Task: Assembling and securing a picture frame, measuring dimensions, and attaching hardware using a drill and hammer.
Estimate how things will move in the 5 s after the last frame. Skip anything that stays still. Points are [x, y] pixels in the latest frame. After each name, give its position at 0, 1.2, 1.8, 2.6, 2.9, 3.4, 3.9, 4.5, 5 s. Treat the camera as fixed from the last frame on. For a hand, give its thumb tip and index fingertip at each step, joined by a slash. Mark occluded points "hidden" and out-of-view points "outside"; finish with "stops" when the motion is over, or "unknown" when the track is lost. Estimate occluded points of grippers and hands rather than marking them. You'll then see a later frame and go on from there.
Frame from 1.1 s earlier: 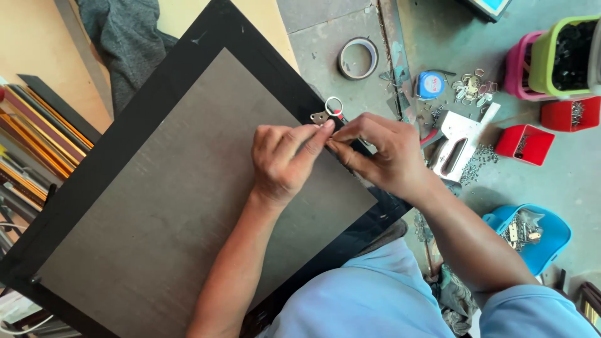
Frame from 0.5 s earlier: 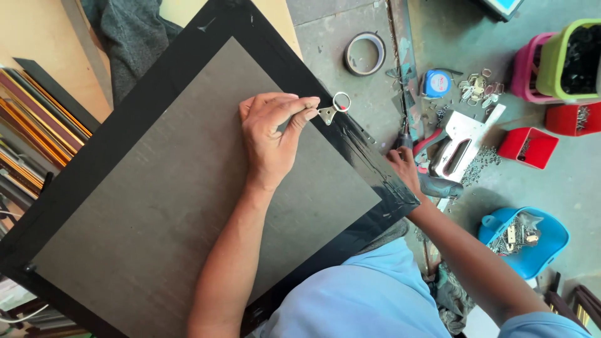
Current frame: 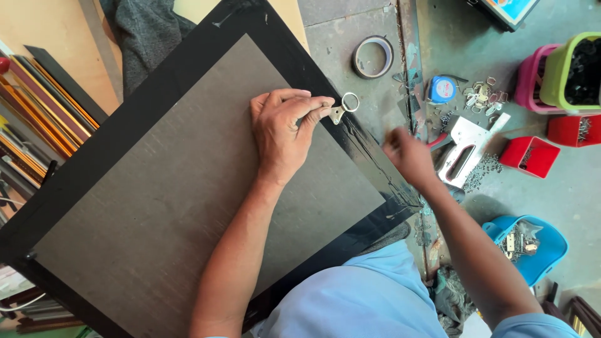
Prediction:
wooden-handled hammer: [393, 117] [449, 92] [419, 190] [419, 190] [419, 190] [419, 190] hidden hidden hidden
small dark nail: hidden hidden hidden hidden [485, 178] [465, 128] [359, 123] [337, 117] [332, 117]
left hand: [328, 106]/[329, 97] [320, 110]/[323, 104] [324, 121]/[321, 87] [309, 126]/[286, 89] [313, 129]/[291, 93] [313, 129]/[291, 93] [317, 129]/[294, 93] [322, 127]/[299, 89] [323, 128]/[300, 89]
right hand: [387, 147]/[391, 139] [444, 137]/[444, 115] [395, 100]/[378, 108] [468, 178]/[480, 176] [488, 175]/[490, 177] [496, 116]/[491, 118] [377, 116]/[376, 110] [344, 122]/[344, 112] [339, 125]/[335, 113]

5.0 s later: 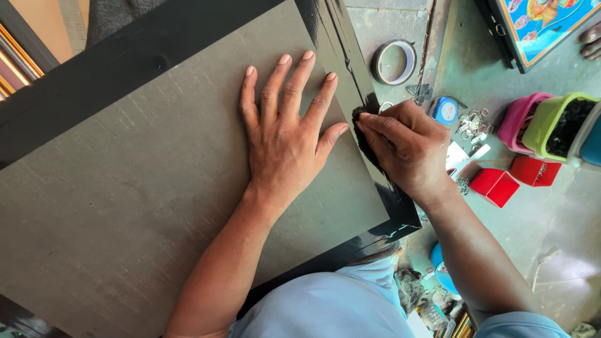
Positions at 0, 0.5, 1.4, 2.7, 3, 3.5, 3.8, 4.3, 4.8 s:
wooden-handled hammer: hidden hidden [486, 115] [432, 201] stops
dark cordless drill with red switch: [410, 181] [410, 181] [410, 181] [410, 181] [405, 182] [500, 223] [436, 213] [423, 205] [415, 194]
left hand: [345, 127]/[334, 79] [348, 134]/[333, 78] [350, 143]/[328, 77] [344, 143]/[364, 116] [338, 130]/[344, 115] [346, 145]/[346, 139] [344, 147]/[352, 142] [348, 148]/[354, 145] [348, 150]/[356, 144]
right hand: [363, 127]/[364, 114] [408, 165]/[412, 154] [455, 167]/[465, 144] [397, 213]/[411, 186] [401, 214]/[417, 183] [493, 224]/[495, 199] [462, 219]/[455, 188] [454, 218]/[454, 187] [456, 217]/[464, 176]

